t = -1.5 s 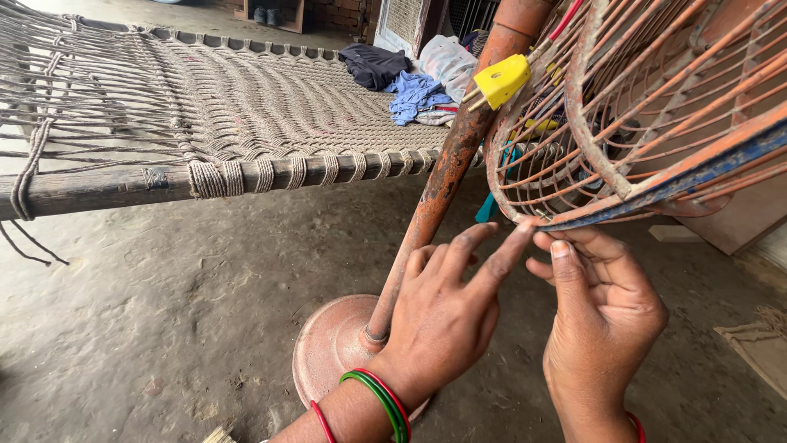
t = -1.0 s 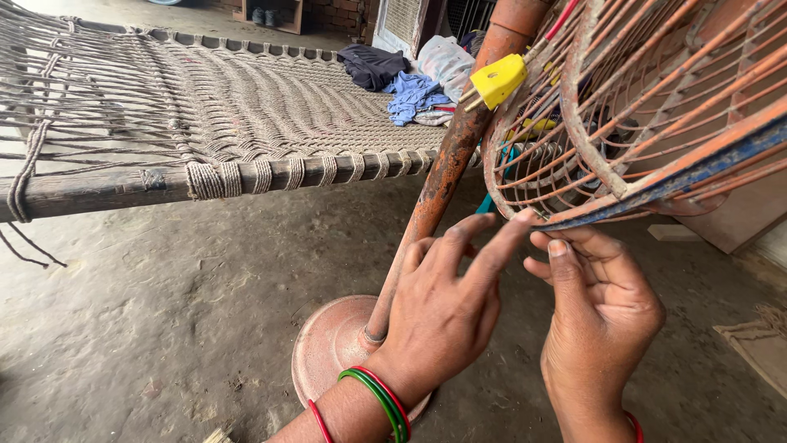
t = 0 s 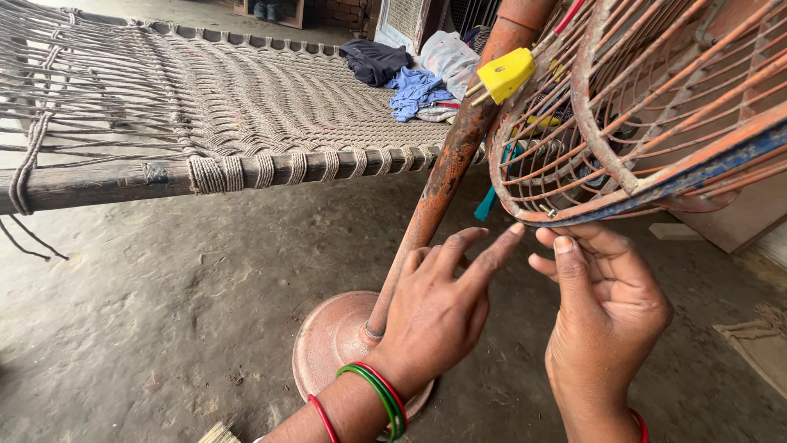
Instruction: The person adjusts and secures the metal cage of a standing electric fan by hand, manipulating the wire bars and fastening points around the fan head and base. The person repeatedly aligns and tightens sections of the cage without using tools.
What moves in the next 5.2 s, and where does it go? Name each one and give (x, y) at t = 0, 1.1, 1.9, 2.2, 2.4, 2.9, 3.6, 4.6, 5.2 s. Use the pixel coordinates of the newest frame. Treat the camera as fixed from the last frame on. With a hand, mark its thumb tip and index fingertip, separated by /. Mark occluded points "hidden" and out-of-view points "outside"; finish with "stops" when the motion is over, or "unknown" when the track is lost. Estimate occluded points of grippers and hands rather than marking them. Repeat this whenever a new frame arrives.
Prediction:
left hand: (484, 285)/(525, 216) (494, 283)/(533, 217) (510, 294)/(529, 218) (509, 289)/(516, 196) (510, 290)/(544, 200) (508, 295)/(537, 217) (504, 284)/(533, 209) (496, 288)/(538, 215) (498, 285)/(529, 215)
right hand: (565, 240)/(568, 219) (563, 242)/(565, 220) (554, 253)/(576, 223) (551, 257)/(576, 226) stops

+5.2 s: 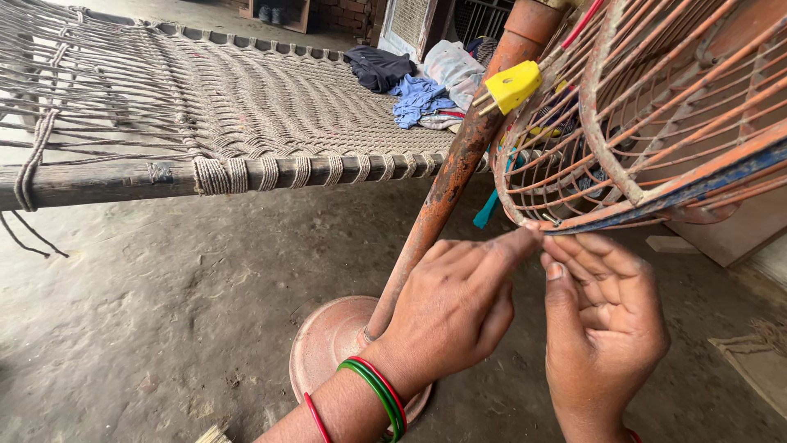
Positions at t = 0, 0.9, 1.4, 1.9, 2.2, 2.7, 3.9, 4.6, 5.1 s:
orange wire fan cage: (653, 114) (645, 115) (632, 116) (629, 115) (619, 116) (614, 119) (632, 112) (616, 119) (613, 116)
left hand: (503, 290)/(538, 220) (495, 298)/(536, 222) (519, 255)/(540, 222) (521, 233)/(525, 220) (533, 219)/(532, 220) (544, 214)/(538, 224) (512, 252)/(549, 222) (517, 235)/(545, 217) (530, 229)/(532, 222)
right hand: (556, 266)/(585, 234) (554, 265)/(581, 235) (550, 264)/(576, 235) (546, 264)/(574, 234) (546, 262)/(571, 234) (544, 261)/(569, 233) stops

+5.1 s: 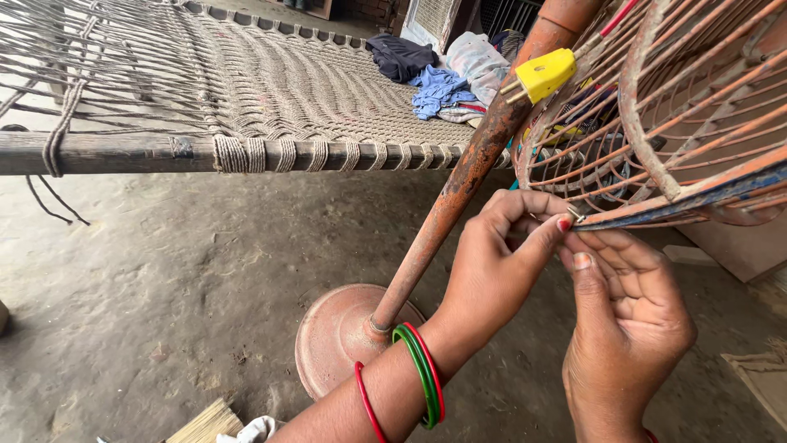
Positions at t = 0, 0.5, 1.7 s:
orange wire fan cage: (668, 111) (655, 114) (638, 118)

